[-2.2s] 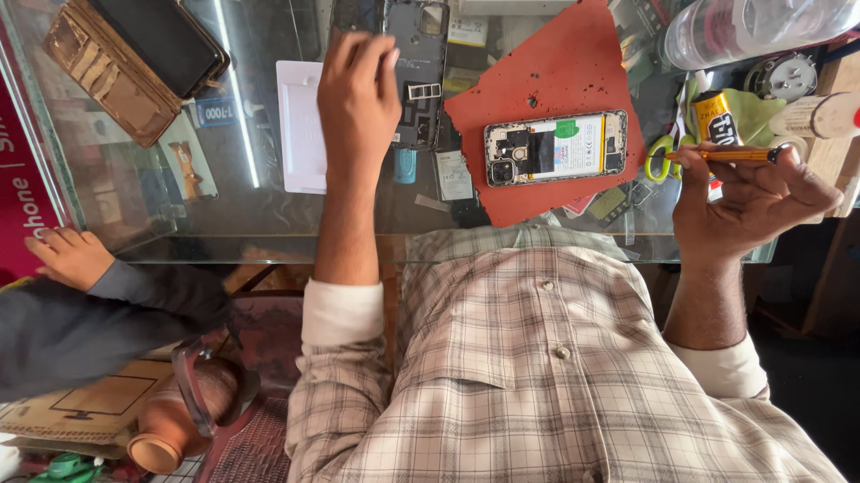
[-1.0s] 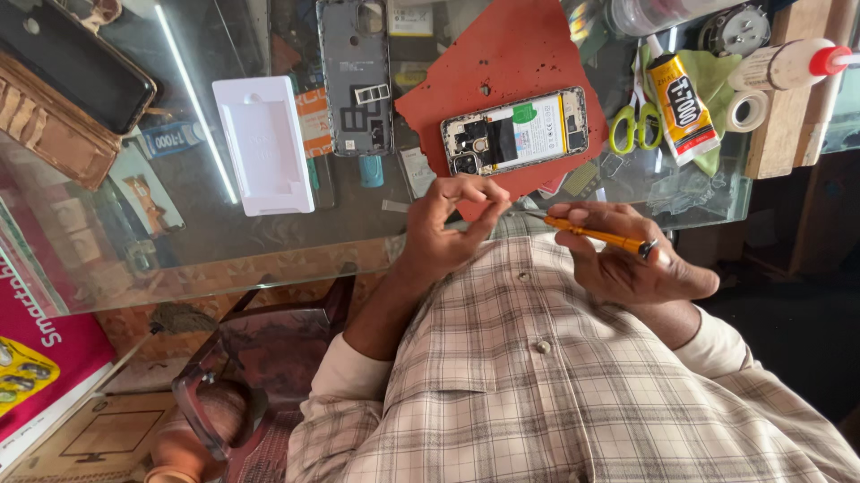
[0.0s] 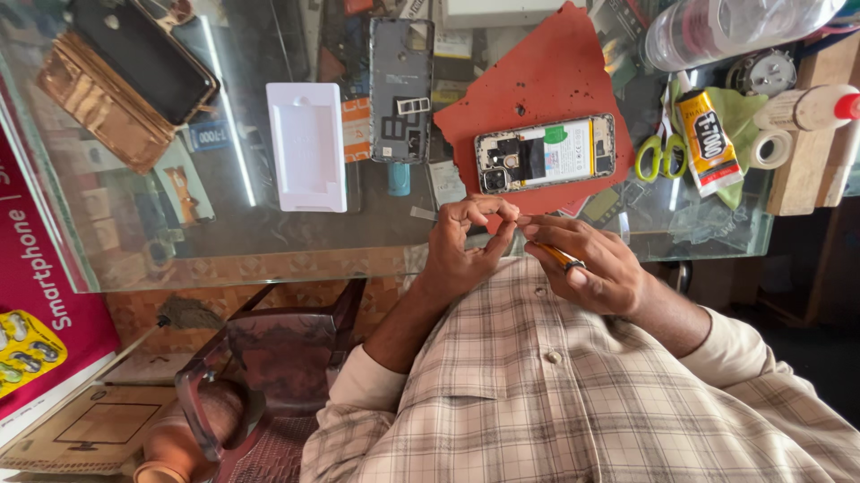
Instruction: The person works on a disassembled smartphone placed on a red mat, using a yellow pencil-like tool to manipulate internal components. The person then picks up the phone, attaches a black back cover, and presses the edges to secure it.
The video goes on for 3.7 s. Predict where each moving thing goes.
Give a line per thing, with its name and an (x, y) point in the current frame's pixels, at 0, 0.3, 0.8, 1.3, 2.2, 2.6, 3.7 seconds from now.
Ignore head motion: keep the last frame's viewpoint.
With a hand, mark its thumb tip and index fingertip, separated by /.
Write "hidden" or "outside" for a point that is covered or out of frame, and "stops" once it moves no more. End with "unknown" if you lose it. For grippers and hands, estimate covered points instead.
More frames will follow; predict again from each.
yellow precision screwdriver: (559, 256) (544, 261) (519, 265) (505, 177) (493, 194) (493, 187) (485, 170)
left hand: (512, 226)/(482, 218) (507, 229)/(475, 221) (500, 232)/(472, 225) (493, 193)/(473, 168) (495, 193)/(460, 155) (502, 189)/(454, 152) (496, 182)/(458, 155)
right hand: (526, 247)/(570, 264) (518, 264)/(545, 274) (520, 275)/(514, 273) (505, 193)/(514, 169) (489, 199)/(510, 174) (481, 196)/(495, 171) (486, 182)/(484, 174)

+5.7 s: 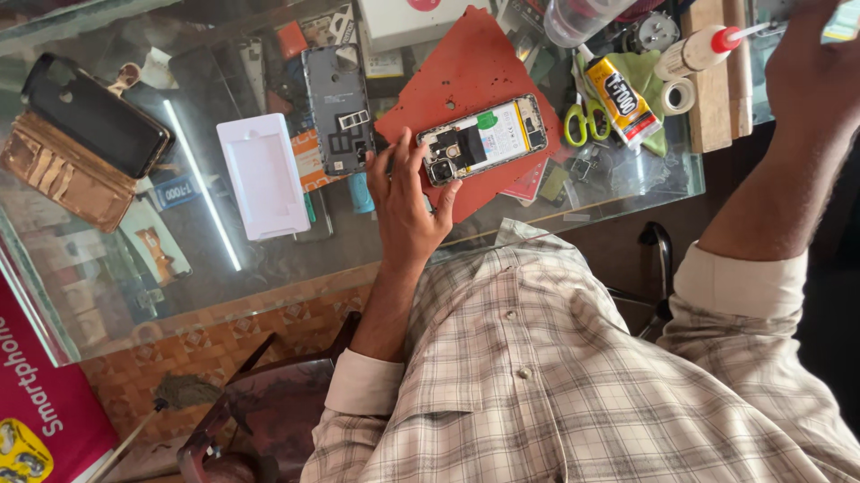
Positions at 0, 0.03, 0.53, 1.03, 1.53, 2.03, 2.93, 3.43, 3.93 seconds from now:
yellow T-7000 glue tube: (619, 98) (619, 98) (619, 98) (619, 98) (601, 92) (526, 226) (469, 138) (462, 137) (458, 149)
white glue tube cap: (585, 52) (585, 52) (585, 52) (585, 52) (560, 78) (491, 126) (381, 203) (388, 203) hidden
left hand: (447, 178)/(421, 144) (449, 178)/(420, 144) (430, 191)/(417, 158) (439, 181)/(405, 146) (424, 190)/(412, 171) (483, 252)/(480, 233) (368, 199)/(392, 228) (376, 201)/(399, 230) (409, 200)/(420, 226)

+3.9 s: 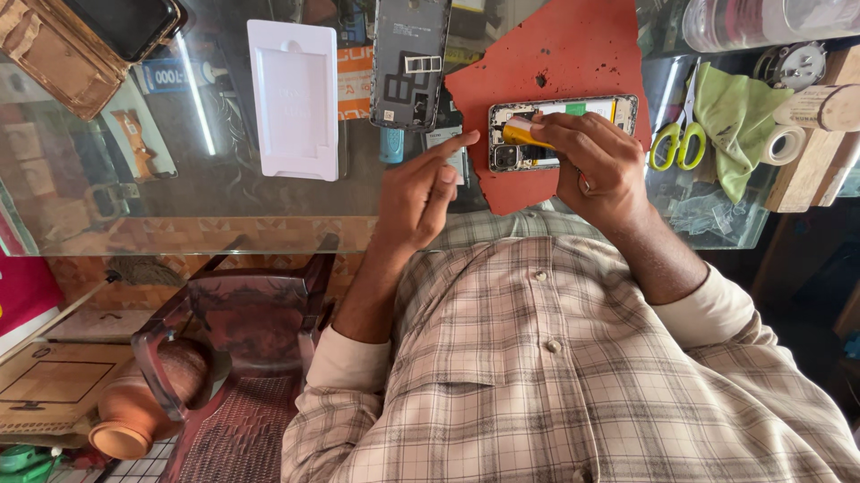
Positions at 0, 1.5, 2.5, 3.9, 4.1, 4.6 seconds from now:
yellow T-7000 glue tube: (531, 136) (544, 122) (571, 112) (667, 112) (671, 118) (662, 156)
left hand: (446, 164)/(445, 190) (470, 172)/(448, 197) (464, 171)/(447, 199) (454, 171)/(440, 194) stops
right hand: (557, 140)/(540, 129) (575, 125)/(555, 115) (601, 122)/(579, 105) (695, 132)/(675, 106) (697, 142)/(681, 114) (681, 175)/(669, 153)

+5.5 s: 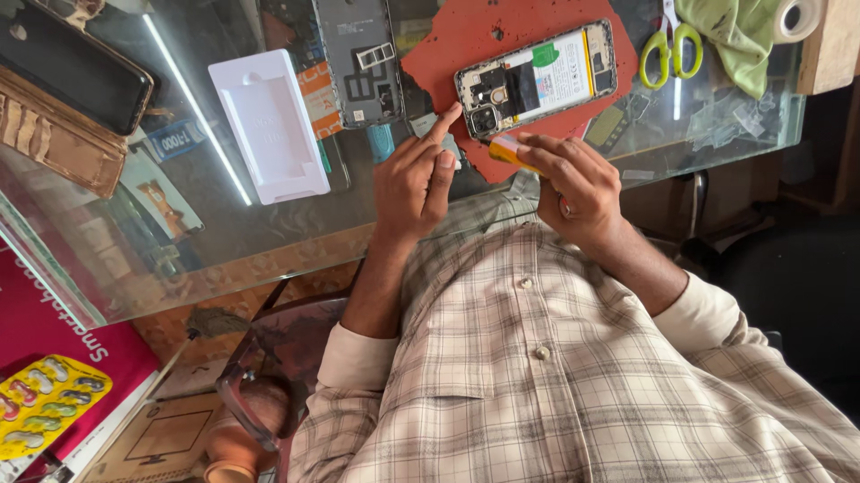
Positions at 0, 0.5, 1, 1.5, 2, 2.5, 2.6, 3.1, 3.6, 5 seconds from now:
yellow T-7000 glue tube: (517, 156) (534, 151) (562, 141) (600, 132) (642, 118) (602, 129) (616, 125) (638, 113) (589, 132) (528, 220)
white glue tube cap: (457, 164) (453, 166) (447, 167) (441, 168) hidden hidden hidden hidden (501, 160) (585, 206)
left hand: (447, 150)/(442, 174) (443, 151)/(435, 176) (436, 152)/(430, 177) (431, 153)/(426, 176) (428, 151)/(423, 179) (428, 151)/(424, 177) (428, 151)/(425, 175) (430, 149)/(424, 175) (464, 164)/(492, 165) (547, 212)/(528, 206)
right hand: (549, 168)/(524, 148) (564, 168)/(543, 144) (585, 151)/(571, 134) (622, 148)/(613, 122) (658, 139)/(653, 109) (623, 142)/(616, 120) (633, 141)/(628, 116) (655, 133)/(646, 101) (580, 179)/(597, 132) (594, 210)/(588, 194)

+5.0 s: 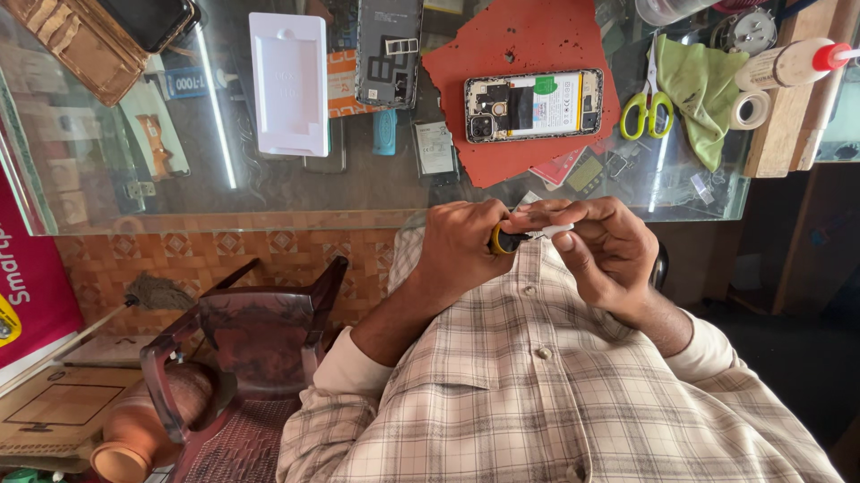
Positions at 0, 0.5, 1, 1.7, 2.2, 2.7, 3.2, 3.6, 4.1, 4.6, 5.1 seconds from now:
yellow T-7000 glue tube: (501, 239) (501, 238) (502, 239) (504, 241) (507, 231) (532, 212) (582, 164) (676, 95) (670, 91) (685, 69) (685, 69)
white glue tube cap: (554, 231) (551, 235) (551, 232) (552, 231) (553, 223) (553, 216) (609, 174) (638, 165) (671, 155) (684, 145) (684, 145)
purple banknote: hidden hidden hidden hidden hidden hidden outside outside outside (499, 183) hidden
clear plastic water bottle: (672, 8) (672, 8) (672, 8) (672, 8) (672, 8) (672, 8) (672, 8) outside outside stops
left hand: (520, 237)/(503, 225) (519, 237)/(499, 225) (523, 233)/(503, 223) (522, 237)/(503, 226) (520, 197)/(486, 222) (519, 191)/(512, 192) (581, 149)/(572, 148) (608, 26)/outside outside (468, 172)/(461, 159) (407, 68)/(387, 35)
right hand: (561, 236)/(558, 220) (554, 237)/(556, 224) (554, 233)/(558, 224) (557, 233)/(558, 220) (526, 224)/(545, 236) (558, 210)/(566, 241) (604, 178)/(607, 189) (707, 141)/(675, 171) (648, 141)/(678, 138) (492, 177)/(484, 161) (453, 398)/(458, 387)

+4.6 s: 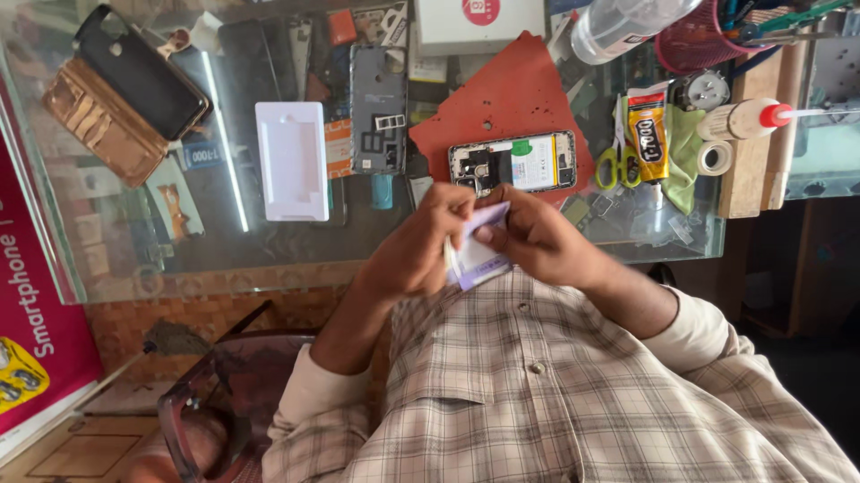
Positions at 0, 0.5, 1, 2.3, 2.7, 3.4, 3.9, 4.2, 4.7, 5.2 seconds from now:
disassembled smartphone: (512, 162) (512, 162) (512, 162) (509, 148) (539, 125) (562, 163) (560, 165) (560, 165) (526, 161) (499, 166)
SIM card tray: (388, 122) (388, 122) (395, 122) (412, 167) (417, 161) (489, 170) (483, 173) (480, 175) hidden hidden
left hand: (460, 225)/(451, 215) (400, 128)/(380, 102) (396, 119)/(382, 111) (414, 171)/(412, 161) (434, 164)/(431, 153) (509, 178)/(507, 155) (497, 176)/(493, 162) (501, 188)/(482, 153) (503, 185)/(482, 119) (490, 167)/(482, 144)
right hand: (483, 227)/(474, 212) (458, 443)/(463, 432) (468, 385)/(440, 370) (527, 163)/(517, 140) (547, 145)/(552, 131) (573, 175)/(566, 175) (565, 176)/(564, 165) (562, 179)/(557, 168) (538, 183)/(543, 164) (525, 185)/(506, 161)

